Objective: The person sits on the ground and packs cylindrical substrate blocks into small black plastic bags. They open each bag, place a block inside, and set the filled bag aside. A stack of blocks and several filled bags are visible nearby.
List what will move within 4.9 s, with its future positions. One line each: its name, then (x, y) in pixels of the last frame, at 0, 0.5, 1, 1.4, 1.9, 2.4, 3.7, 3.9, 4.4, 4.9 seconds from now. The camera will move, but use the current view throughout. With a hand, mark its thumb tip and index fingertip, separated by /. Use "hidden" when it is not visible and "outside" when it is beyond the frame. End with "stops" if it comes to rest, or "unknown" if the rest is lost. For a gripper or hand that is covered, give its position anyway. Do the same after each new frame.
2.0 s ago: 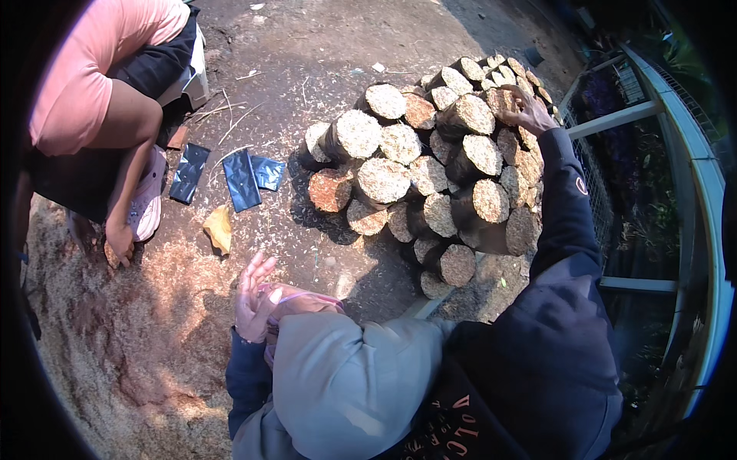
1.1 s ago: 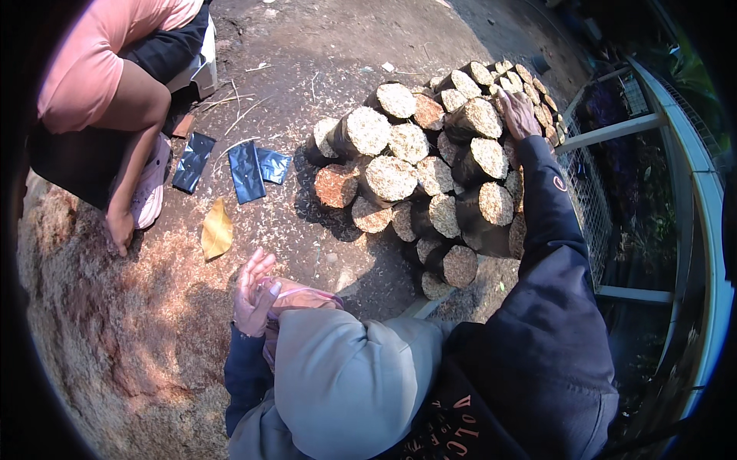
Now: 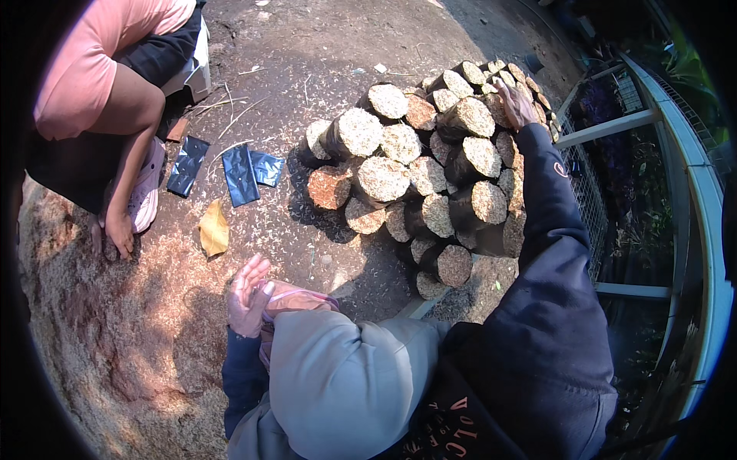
small black plastic bag: (240, 175) (240, 175) (240, 175) (240, 175) (240, 175) hidden (221, 286) (212, 312) (214, 318) (221, 314)
left hand: (269, 286)/(255, 257) (270, 290)/(259, 260) (270, 288)/(259, 261) (276, 288)/(263, 259) (272, 314)/(256, 309) (241, 320)/(230, 314) (230, 309)/(229, 295) (219, 316)/(216, 308) (220, 320)/(216, 312) (224, 325)/(218, 317)
right hand: (499, 85)/(498, 85) (507, 79)/(505, 74) (508, 111)/(510, 109) (514, 97)/(516, 95) (299, 120)/(295, 107) (191, 186)/(196, 171) (241, 285)/(234, 281) (237, 311)/(230, 305) (224, 309)/(227, 309) (215, 266)/(220, 270)

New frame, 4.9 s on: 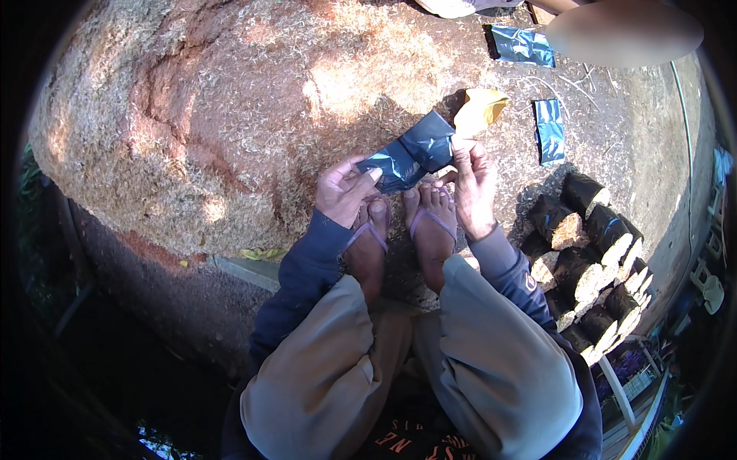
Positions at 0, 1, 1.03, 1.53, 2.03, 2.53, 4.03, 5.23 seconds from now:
small black plastic bag: (389, 169) (382, 188) (382, 185) (375, 176) (412, 187) (411, 178) (434, 273) (430, 276)
small black plastic bag: (430, 139) (404, 152) (407, 148) (401, 157) (446, 154) (558, 100) (528, 85) (528, 85)
left hand: (370, 174)/(369, 157) (366, 183)/(373, 178) (367, 182)/(375, 178) (357, 165)/(369, 164) (380, 178)/(395, 176) (382, 186)/(395, 181) (421, 275)/(423, 275) (421, 273)/(425, 272)
right hand: (454, 142)/(447, 146) (390, 188)/(392, 181) (391, 188)/(394, 181) (397, 179)/(411, 181) (450, 154)/(434, 147) (588, 123)/(582, 117) (354, 197)/(342, 191) (326, 200)/(307, 182)

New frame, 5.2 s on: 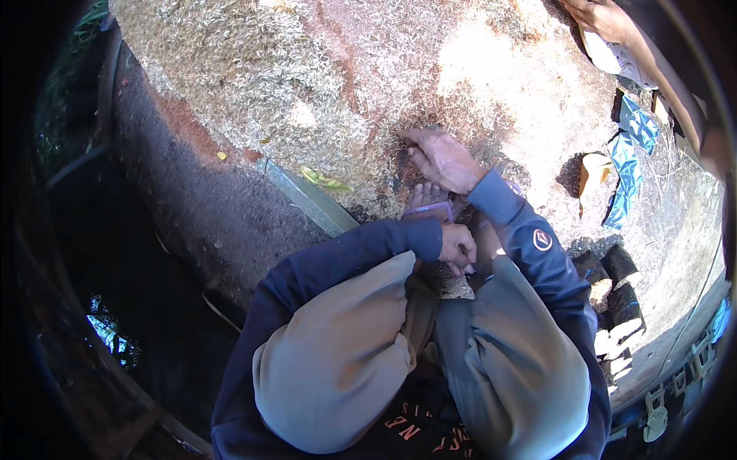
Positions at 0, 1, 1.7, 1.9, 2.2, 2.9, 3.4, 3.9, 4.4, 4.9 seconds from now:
small black plastic bag: (473, 275) hidden (480, 262) (480, 257) (489, 247) (488, 239) (495, 231) stops
left hand: (467, 268)/(468, 269) (469, 270)/(467, 269) (474, 263)/(470, 264) (472, 260)/(468, 259) (477, 250)/(472, 251) (474, 244)/(468, 245) (483, 238)/(479, 239) stops
right hand: (415, 158)/(403, 132) (392, 182)/(370, 148) (414, 148)/(407, 109) (439, 99)/(439, 69) (456, 141)/(448, 114) outside unknown

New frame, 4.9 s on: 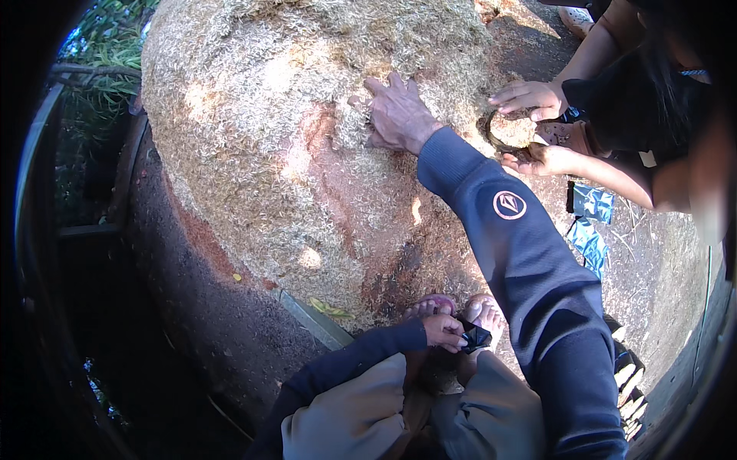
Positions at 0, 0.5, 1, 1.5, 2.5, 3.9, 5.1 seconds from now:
right hand: (363, 141)/(351, 97) (388, 206)/(374, 165) (449, 217)/(440, 183) (469, 238)/(460, 191) (444, 206)/(435, 169) (441, 254)/(479, 213) (468, 247)/(484, 179)

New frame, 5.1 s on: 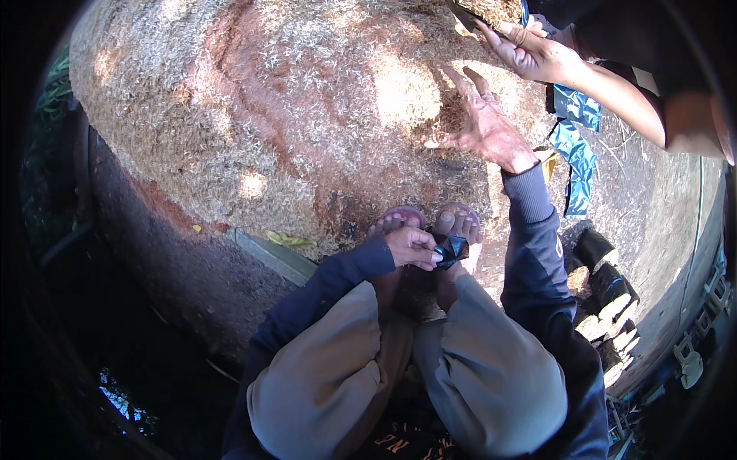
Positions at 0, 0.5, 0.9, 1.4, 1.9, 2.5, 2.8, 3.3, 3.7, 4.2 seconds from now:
small black plastic bag: (451, 251) (449, 247) (405, 180) (397, 174) (396, 170) (384, 179) (388, 178) (397, 173) (400, 179) (405, 190)
left hand: (437, 256)/(437, 260) (434, 256)/(433, 257) (388, 199)/(382, 201) (378, 180)/(370, 179) (360, 174)/(367, 167) (375, 174)/(363, 151) (367, 184)/(368, 149) (377, 187)/(389, 147) (379, 191)/(401, 153) (383, 193)/(397, 154)
right hand: (430, 149)/(442, 71) (431, 134)/(433, 93) (456, 138)/(463, 127) (419, 167)/(416, 153) (431, 177)/(415, 158) (408, 208)/(397, 169) (405, 199)/(405, 159) (405, 189)/(400, 169) (418, 193)/(411, 163) (412, 207)/(398, 185)

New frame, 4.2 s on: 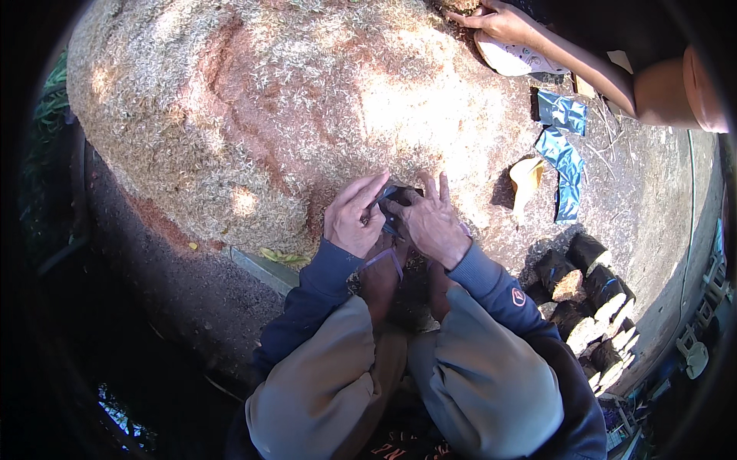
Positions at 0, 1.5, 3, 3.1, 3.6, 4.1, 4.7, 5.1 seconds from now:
small black plastic bag: (395, 205) (403, 173) (422, 180) (424, 181) (419, 172) (417, 176) stops
left hand: (373, 208)/(385, 170) (401, 190)/(407, 155) (407, 203)/(417, 160) (410, 204)/(419, 162) (411, 198)/(416, 161) (401, 193)/(401, 157) (385, 196)/(393, 165) (390, 193)/(398, 170)
right hand: (402, 221)/(388, 200) (424, 204)/(417, 171) (437, 181)/(450, 170) (436, 182)/(444, 171) (427, 183)/(429, 166) (437, 175)/(438, 163) (437, 166)/(439, 172) (436, 168)/(437, 176)

